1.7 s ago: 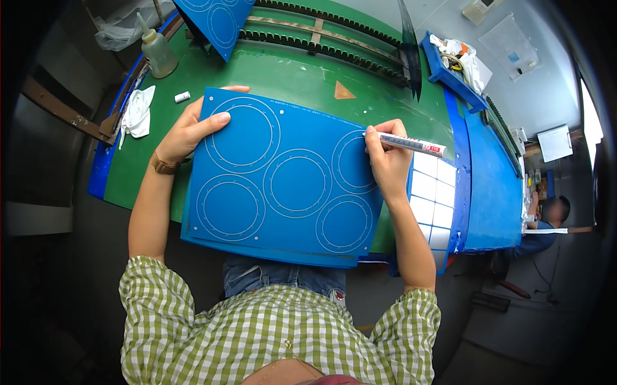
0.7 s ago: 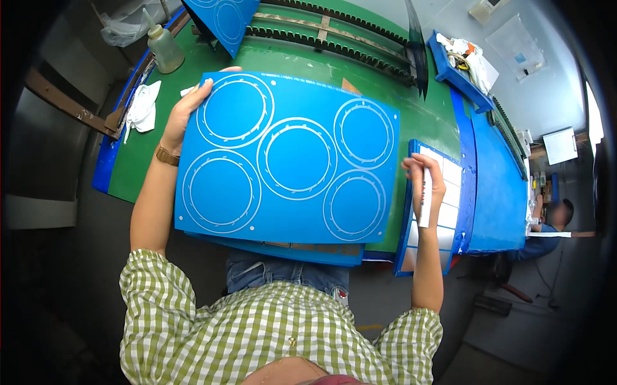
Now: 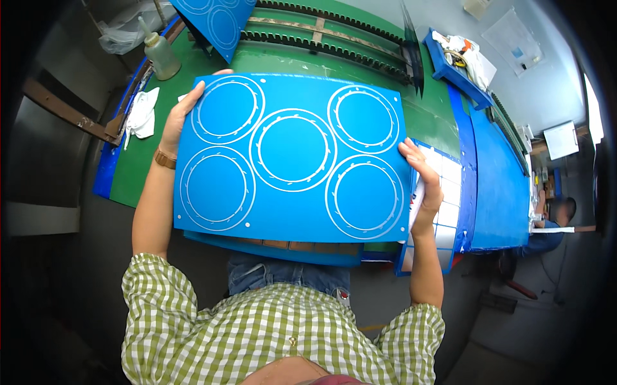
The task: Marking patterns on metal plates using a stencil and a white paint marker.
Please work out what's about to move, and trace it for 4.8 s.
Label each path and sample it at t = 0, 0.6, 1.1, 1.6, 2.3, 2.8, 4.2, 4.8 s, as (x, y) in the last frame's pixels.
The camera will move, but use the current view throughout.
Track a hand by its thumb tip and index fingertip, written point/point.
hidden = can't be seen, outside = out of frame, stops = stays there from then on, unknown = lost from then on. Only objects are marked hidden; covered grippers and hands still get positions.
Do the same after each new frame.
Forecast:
blue plate with five white circles: (293, 153) (317, 151) (310, 155) (306, 162) (307, 163) (304, 163) (298, 133) (299, 134)
white paint marker: (416, 200) (447, 191) (435, 180) (464, 163) (420, 137) (420, 136) (434, 183) (387, 189)
left hand: (202, 79)/(234, 75) (198, 89)/(237, 95) (228, 117)/(244, 109) (233, 123)/(246, 116) (233, 126)/(247, 119) (236, 126)/(251, 119) (224, 102)/(234, 97) (228, 105)/(236, 100)
right hand: (401, 178)/(408, 159) (426, 153)/(417, 153) (417, 149)/(408, 143) (455, 139)/(444, 125) (382, 115)/(387, 121) (383, 114)/(389, 121) (408, 160)/(398, 156) (352, 183)/(362, 188)

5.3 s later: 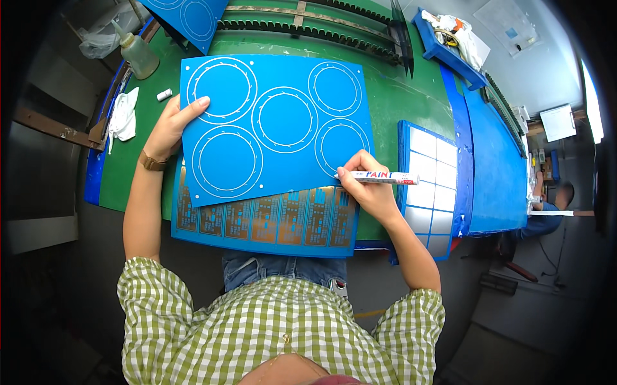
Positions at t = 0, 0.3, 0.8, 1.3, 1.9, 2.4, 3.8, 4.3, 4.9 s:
blue plate with five white circles: (282, 122) (283, 122) (279, 122) (276, 123) (285, 106) (292, 101) (275, 122) stops
white paint marker: (378, 177) (377, 177) (378, 177) (407, 164) (425, 158) (424, 163) (309, 172) stops
right hand: (340, 172)/(350, 177) (339, 172)/(349, 176) (338, 172)/(350, 176) (384, 146)/(385, 140) (419, 140)/(398, 127) (402, 142)/(398, 129) (261, 181)/(272, 178) (257, 185)/(269, 182) (256, 184)/(267, 179)

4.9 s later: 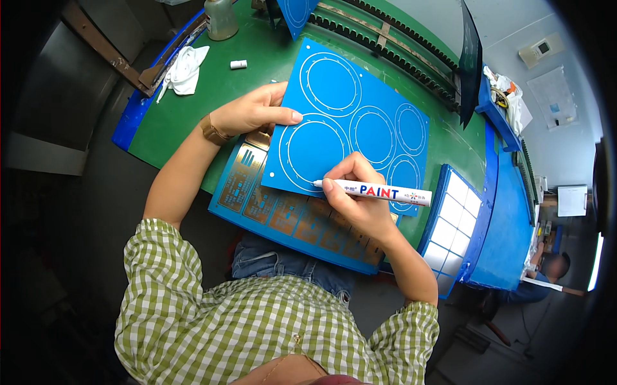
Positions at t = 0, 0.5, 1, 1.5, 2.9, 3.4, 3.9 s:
blue plate with five white circles: (356, 133) (356, 133) (358, 134) (348, 1) outside stops
white paint marker: (374, 191) (358, 193) (418, 193) (486, 222) (422, 205) (410, 206) (414, 209)
blue plate with gold circuit pattern: (289, 217) (289, 217) (289, 217) (289, 217) (289, 217) (320, 176) (327, 174)
left hand: (302, 114)/(315, 98) (300, 116)/(314, 99) (299, 114)/(310, 101) (268, 38)/(272, 25) (279, 84)/(252, 96) (278, 85)/(259, 96) (286, 73)/(297, 87)
right hand: (322, 184)/(333, 183) (309, 189)/(319, 185) (378, 178)/(385, 175) (474, 197)/(471, 200) (408, 199)/(424, 171) (396, 198)/(412, 172) (403, 196)/(420, 175)

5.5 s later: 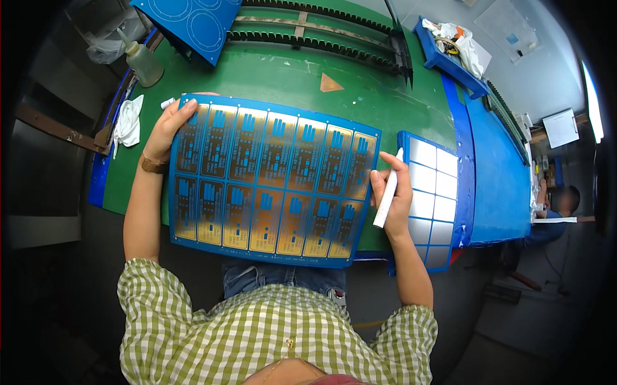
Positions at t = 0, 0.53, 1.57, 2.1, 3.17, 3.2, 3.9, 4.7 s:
white paint marker: (388, 192) (388, 191) (397, 191) (420, 181) (465, 217) (467, 214) (413, 164) (389, 145)
blue plate with gold circuit pattern: (273, 183) (272, 183) (263, 144) (265, 149) (338, 98) (335, 97) (284, 157) (277, 158)
left hand: (194, 100)/(215, 98) (195, 100)/(216, 100) (165, 82)/(199, 74) (166, 81)/(200, 73) (163, 91)/(210, 125) (163, 92)/(210, 123) (210, 119)/(225, 116) (208, 129)/(223, 118)
right hand: (373, 175)/(383, 156) (373, 174)/(381, 157) (388, 166)/(392, 156) (397, 174)/(410, 149) (464, 175)/(448, 165) (462, 172)/(445, 162) (394, 143)/(391, 144) (351, 128)/(358, 135)

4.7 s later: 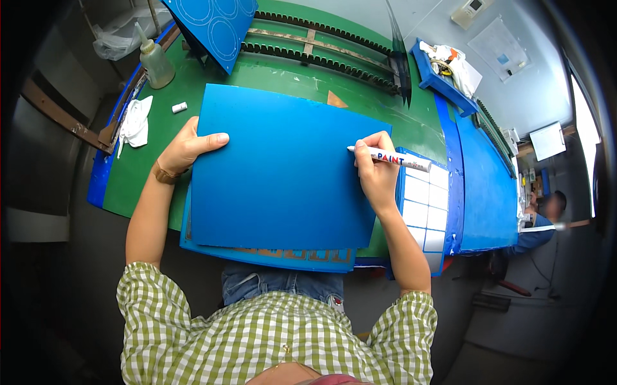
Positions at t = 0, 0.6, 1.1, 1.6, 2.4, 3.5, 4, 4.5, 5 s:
white paint marker: (390, 159) (392, 156) (392, 156) (402, 159) (384, 146) (399, 151) (416, 181) (440, 212) (430, 165)
blue plate with gold circuit pattern: (286, 168) (283, 170) (282, 170) (275, 174) (282, 172) (280, 172) (282, 155) (303, 153) (273, 216)
left hand: (225, 135)/(236, 126) (228, 136)/(238, 126) (229, 135)/(238, 127) (232, 131)/(241, 125) (229, 134)/(238, 126) (230, 130)/(238, 124) (218, 114)/(230, 112) (181, 131)/(163, 87) (210, 202)/(217, 182)
right hand: (357, 143)/(362, 150) (360, 142)/(365, 150) (361, 142)/(366, 150) (373, 140)/(372, 143) (352, 140)/(356, 149) (364, 141)/(368, 146) (410, 166)/(393, 155) (415, 186)/(405, 170) (430, 150)/(399, 147)

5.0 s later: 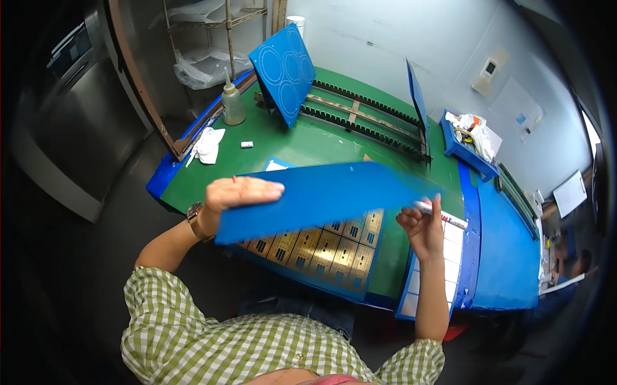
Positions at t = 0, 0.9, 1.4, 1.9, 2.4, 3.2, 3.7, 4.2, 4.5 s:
white paint marker: (442, 214) (396, 233) (401, 229) (406, 215) (404, 214) (400, 218) (342, 239) (329, 215) (293, 174)
blue plate with gold circuit pattern: (323, 197) (315, 58) (302, 97) stops
left hand: (268, 210)/(278, 196) (304, 71)/(299, 74) (282, 126)/(279, 111) (276, 162)/(262, 173) (274, 159)/(264, 169) (261, 144)/(252, 158) (274, 159)/(262, 168) (273, 144)/(274, 159) (291, 180)/(303, 184)
right hand: (442, 202)/(417, 199) (382, 227)/(393, 206) (386, 222)/(397, 203) (386, 208)/(392, 194) (388, 204)/(392, 194) (388, 204)/(393, 193) (332, 230)/(331, 208) (328, 212)/(317, 184) (306, 175)/(300, 143)

